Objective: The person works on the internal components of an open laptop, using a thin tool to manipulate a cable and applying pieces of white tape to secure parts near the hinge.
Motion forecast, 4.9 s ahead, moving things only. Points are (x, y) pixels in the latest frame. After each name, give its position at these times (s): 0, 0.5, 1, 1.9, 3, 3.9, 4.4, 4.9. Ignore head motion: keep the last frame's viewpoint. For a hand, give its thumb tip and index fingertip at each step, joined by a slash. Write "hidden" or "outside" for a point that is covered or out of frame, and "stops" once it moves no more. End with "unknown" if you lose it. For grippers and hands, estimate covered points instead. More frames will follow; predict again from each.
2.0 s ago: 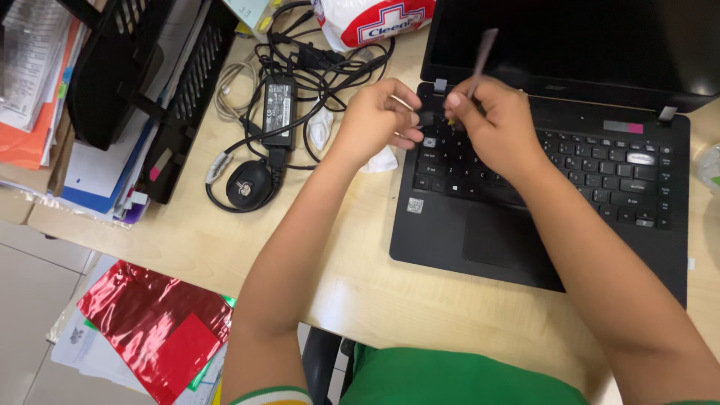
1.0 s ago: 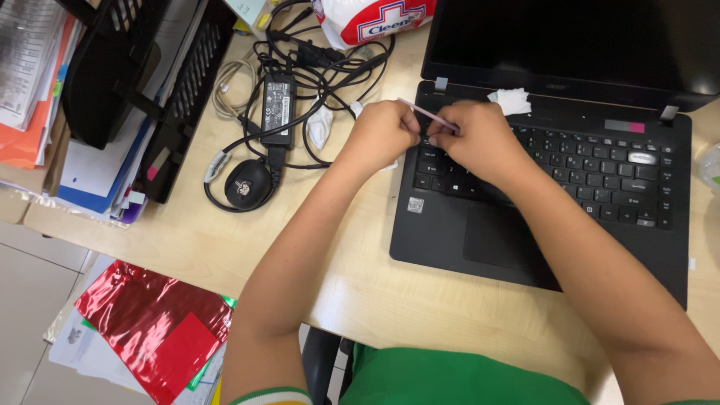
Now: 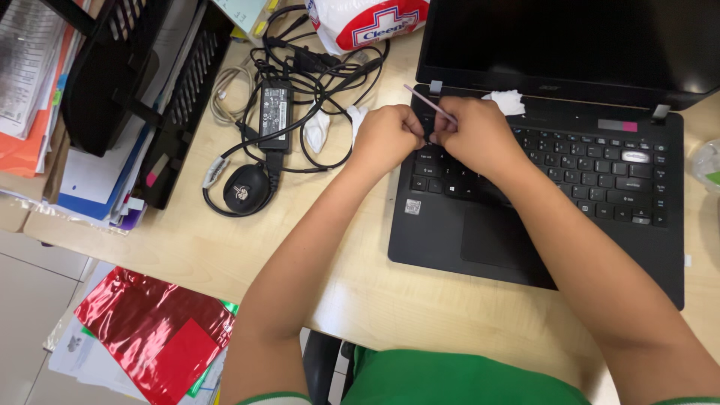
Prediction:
thin pink-handled brush: (439, 110) (447, 108) (441, 116) (439, 118) (446, 114) (437, 128) (434, 111) (441, 102)
left hand: (418, 143)/(415, 137) (419, 145)/(421, 135) (424, 146)/(427, 142) (425, 150)/(419, 138) (423, 151)/(417, 141) (424, 154)/(421, 139) (426, 131)/(416, 126) (433, 130)/(422, 124)
right hand: (435, 138)/(443, 131) (445, 134)/(444, 124) (443, 149)/(440, 135) (438, 155)/(440, 138) (444, 131)/(458, 126) (452, 136)/(447, 132) (454, 126)/(452, 119) (438, 136)/(442, 128)

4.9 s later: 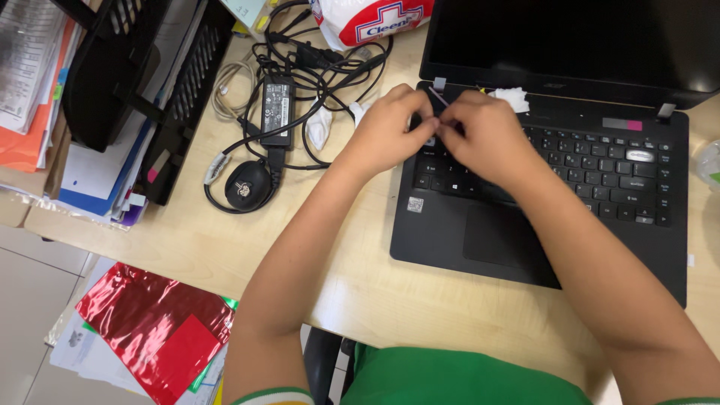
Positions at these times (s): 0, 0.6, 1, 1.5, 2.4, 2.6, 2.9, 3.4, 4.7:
black keycap: hidden (431, 137) hidden hidden hidden (436, 153) stops
small yellow push pin: (481, 90) (481, 90) (481, 90) (481, 90) (460, 123) (455, 130) (448, 140) hidden hidden
left hand: (435, 125)/(424, 119) (422, 136)/(425, 131) (416, 140)/(419, 137) (417, 158)/(412, 152) (426, 158)/(425, 149) (425, 158)/(425, 150) (426, 158)/(425, 148) (427, 160)/(425, 151) (425, 146)/(417, 143)
right hand: (440, 131)/(444, 123) (439, 139)/(439, 131) (454, 151)/(440, 146) (454, 149)/(435, 137) (462, 115)/(455, 108) (460, 132)/(450, 123) (454, 142)/(449, 134) (444, 151)/(438, 146) (445, 147)/(445, 144)

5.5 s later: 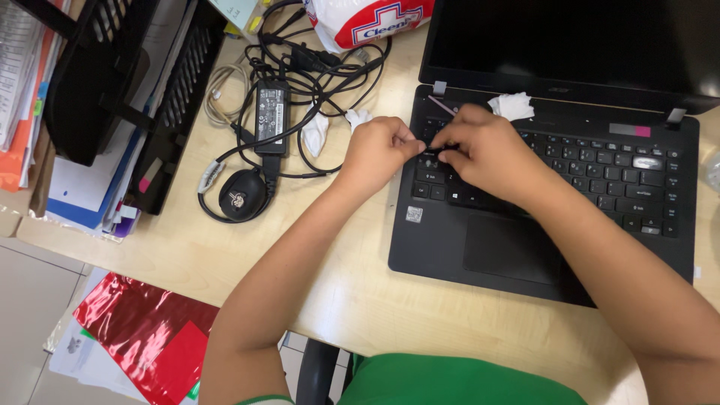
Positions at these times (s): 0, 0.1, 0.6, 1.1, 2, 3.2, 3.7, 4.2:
thin pink-handled brush: (447, 109) (447, 109) (447, 109) (463, 122) (450, 145) (439, 152) (469, 108) (460, 119)
black keycap: (430, 151) (429, 151) (431, 155) (424, 152) (423, 155) (417, 152) (410, 152) (406, 165)
left hand: (422, 150)/(410, 146) (420, 149)/(413, 143) (418, 156)/(419, 149) (407, 148)/(414, 141) (408, 158)/(420, 149) (412, 155)/(422, 144) (414, 161)/(420, 145) (412, 171)/(419, 169)
right hand: (443, 159)/(436, 144) (442, 157)/(436, 144) (458, 149)/(449, 134) (480, 141)/(479, 124) (441, 162)/(441, 152) (442, 157)/(433, 156) (454, 124)/(459, 117) (443, 142)/(447, 130)

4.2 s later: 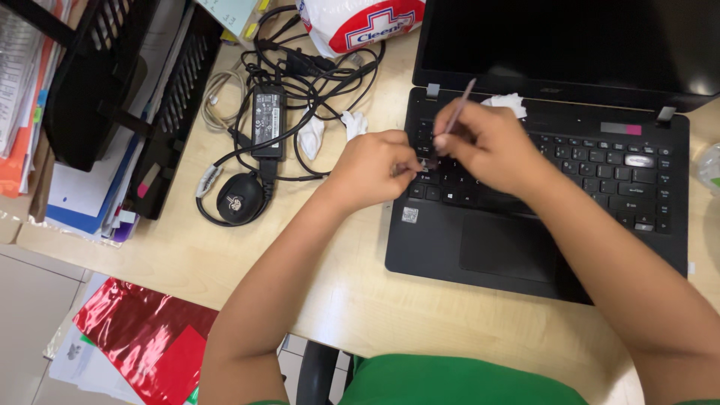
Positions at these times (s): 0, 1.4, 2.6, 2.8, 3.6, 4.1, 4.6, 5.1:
black keycap: (402, 168) hidden hidden hidden (395, 161) (395, 158) (399, 168) (433, 158)
left hand: (408, 173)/(415, 171) (410, 175)/(409, 171) (411, 173)/(409, 171) (412, 172)/(408, 170) (415, 161)/(409, 160) (412, 156)/(414, 151) (420, 175)/(419, 166) (423, 163)/(424, 158)
right hand: (438, 144)/(442, 132) (440, 134)/(444, 129) (437, 140)/(441, 134) (439, 134)/(442, 124) (468, 136)/(467, 117) (446, 141)/(453, 135) (447, 161)/(434, 145) (447, 153)/(441, 144)

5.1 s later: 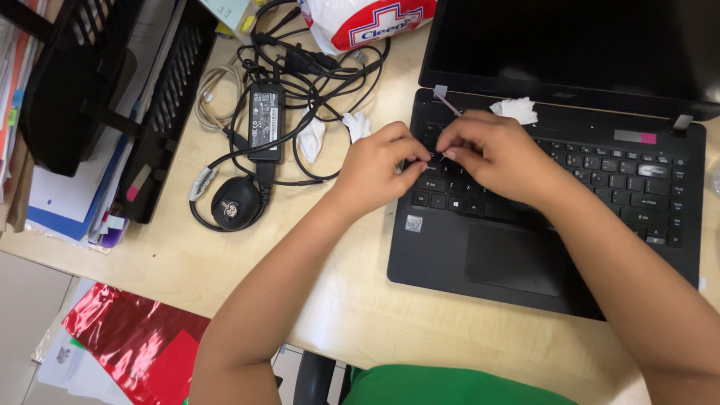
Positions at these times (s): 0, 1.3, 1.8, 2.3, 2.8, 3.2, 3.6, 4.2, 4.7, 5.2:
left hand: (423, 166)/(425, 160) (414, 189)/(406, 184) (419, 192)/(409, 185) (407, 168)/(416, 159) (413, 170)/(414, 162) (414, 164)/(413, 156) (414, 160)/(417, 158) (418, 171)/(417, 159) (421, 161)/(420, 156) (420, 156)/(417, 150)
right hand: (448, 155)/(443, 147) (452, 180)/(438, 175) (456, 182)/(438, 176) (462, 150)/(443, 147) (446, 177)/(436, 175) (462, 176)/(430, 169) (465, 154)/(437, 141) (445, 156)/(438, 152) (441, 153)/(437, 150) (444, 151)/(442, 147)

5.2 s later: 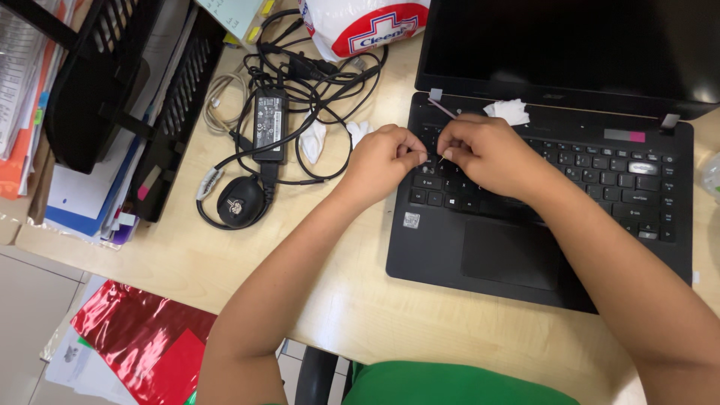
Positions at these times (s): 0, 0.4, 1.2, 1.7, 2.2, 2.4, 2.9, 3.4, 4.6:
left hand: (422, 160)/(420, 154) (422, 161)/(420, 154) (423, 158)/(419, 153) (424, 168)/(416, 161) (426, 167)/(416, 163) (424, 167)/(417, 166) (419, 194)/(421, 184) (419, 184)/(415, 182) (423, 195)/(416, 186)
right hand: (446, 155)/(444, 150) (447, 154)/(445, 150) (442, 167)/(438, 161) (445, 166)/(442, 162) (460, 172)/(438, 172) (458, 185)/(439, 178) (447, 184)/(437, 160) (444, 184)/(440, 172) (453, 180)/(438, 175)

